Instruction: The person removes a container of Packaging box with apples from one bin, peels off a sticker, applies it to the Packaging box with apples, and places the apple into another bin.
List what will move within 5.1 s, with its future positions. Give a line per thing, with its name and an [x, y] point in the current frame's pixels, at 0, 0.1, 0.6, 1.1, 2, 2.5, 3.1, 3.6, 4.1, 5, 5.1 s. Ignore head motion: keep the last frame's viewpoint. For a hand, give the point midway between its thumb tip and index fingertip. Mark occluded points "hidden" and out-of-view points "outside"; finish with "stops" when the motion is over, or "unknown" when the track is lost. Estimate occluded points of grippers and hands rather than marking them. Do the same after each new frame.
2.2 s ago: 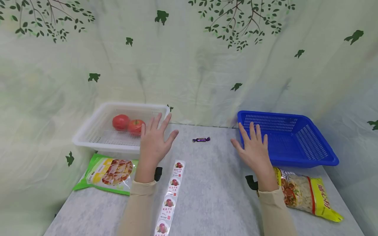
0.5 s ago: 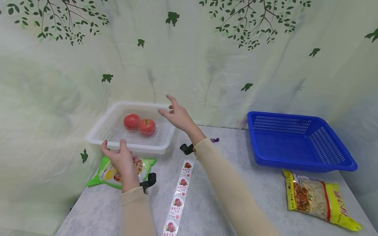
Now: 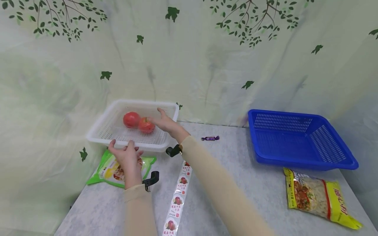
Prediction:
clear plastic box with two apples: [139, 123] [139, 123] [139, 123] [138, 123] [134, 123] [132, 120] [138, 115] [159, 114] [182, 126] [209, 149] [212, 152]
left hand: [118, 140] [118, 139] [118, 140] [118, 140] [117, 140] [117, 139] [118, 140] [118, 140] [114, 141] [174, 137] [178, 140]
right hand: [149, 113] [148, 115] [146, 120] [144, 122] [141, 123] [143, 120] [154, 115] [177, 113] [202, 124] [230, 149] [233, 151]

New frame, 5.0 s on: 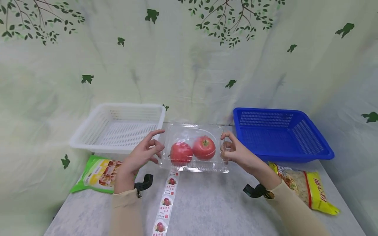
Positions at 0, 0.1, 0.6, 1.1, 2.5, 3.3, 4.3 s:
clear plastic box with two apples: [193, 149] [197, 152] [204, 163] [208, 169] [211, 173] [214, 176] [214, 176]
single apple label sticker: [174, 167] [174, 167] [174, 167] [174, 167] [174, 167] [174, 167] [167, 158]
left hand: [159, 138] [163, 141] [174, 155] [178, 162] [169, 163] [163, 171] [162, 162]
right hand: [215, 147] [218, 150] [225, 163] [229, 169] [231, 170] [234, 165] [232, 167]

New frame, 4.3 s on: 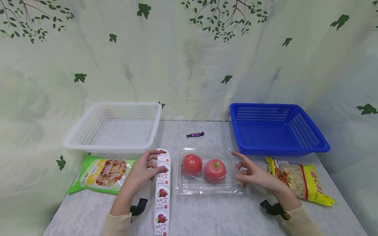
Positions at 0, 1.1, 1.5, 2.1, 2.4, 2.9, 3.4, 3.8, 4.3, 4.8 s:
white strip of apple stickers: [163, 191] [204, 167] [206, 166] [204, 166] [204, 167] [203, 171] [203, 173] [201, 174] stops
single apple label sticker: [164, 157] [206, 146] [209, 145] [207, 143] [206, 140] [203, 146] [201, 148] stops
left hand: [159, 160] [198, 151] [196, 147] [194, 153] [194, 151] stops
right hand: [229, 163] [208, 132] [206, 134] [202, 138] [196, 148] stops

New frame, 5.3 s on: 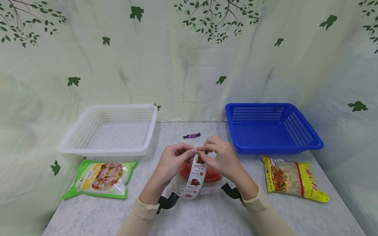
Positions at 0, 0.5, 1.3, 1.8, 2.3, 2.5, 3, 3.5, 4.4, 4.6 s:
white strip of apple stickers: [196, 174] [194, 176] [194, 173] [194, 169] [189, 168] [180, 169] [158, 194] [162, 195] [162, 177] [162, 177]
single apple label sticker: [197, 151] [197, 150] [198, 141] [205, 139] [215, 135] stops
left hand: [191, 151] [192, 151] [190, 152] [191, 152] [187, 153] [177, 155] [158, 166] [159, 173] [159, 169] [168, 163]
right hand: [192, 152] [193, 151] [197, 146] [203, 141] [211, 136] stops

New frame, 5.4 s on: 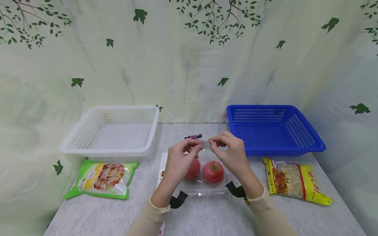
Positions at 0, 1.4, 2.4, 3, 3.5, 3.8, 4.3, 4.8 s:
single apple label sticker: [206, 144] [203, 142] [207, 154] [208, 163] [206, 165] stops
left hand: [197, 145] [195, 146] [199, 162] [199, 169] [198, 171] stops
right hand: [204, 143] [205, 136] [204, 148] [204, 157] [201, 160] stops

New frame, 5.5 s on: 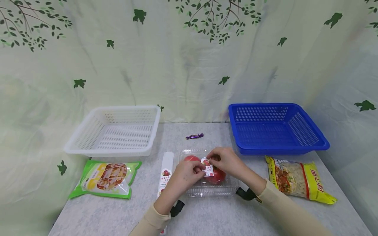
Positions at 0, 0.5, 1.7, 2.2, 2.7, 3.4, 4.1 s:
left hand: [198, 172] [198, 170] [202, 176] [198, 174] [201, 181] [198, 181] [201, 188]
right hand: [203, 161] [204, 160] [203, 174] [206, 173] [204, 179] [208, 180] [207, 187]

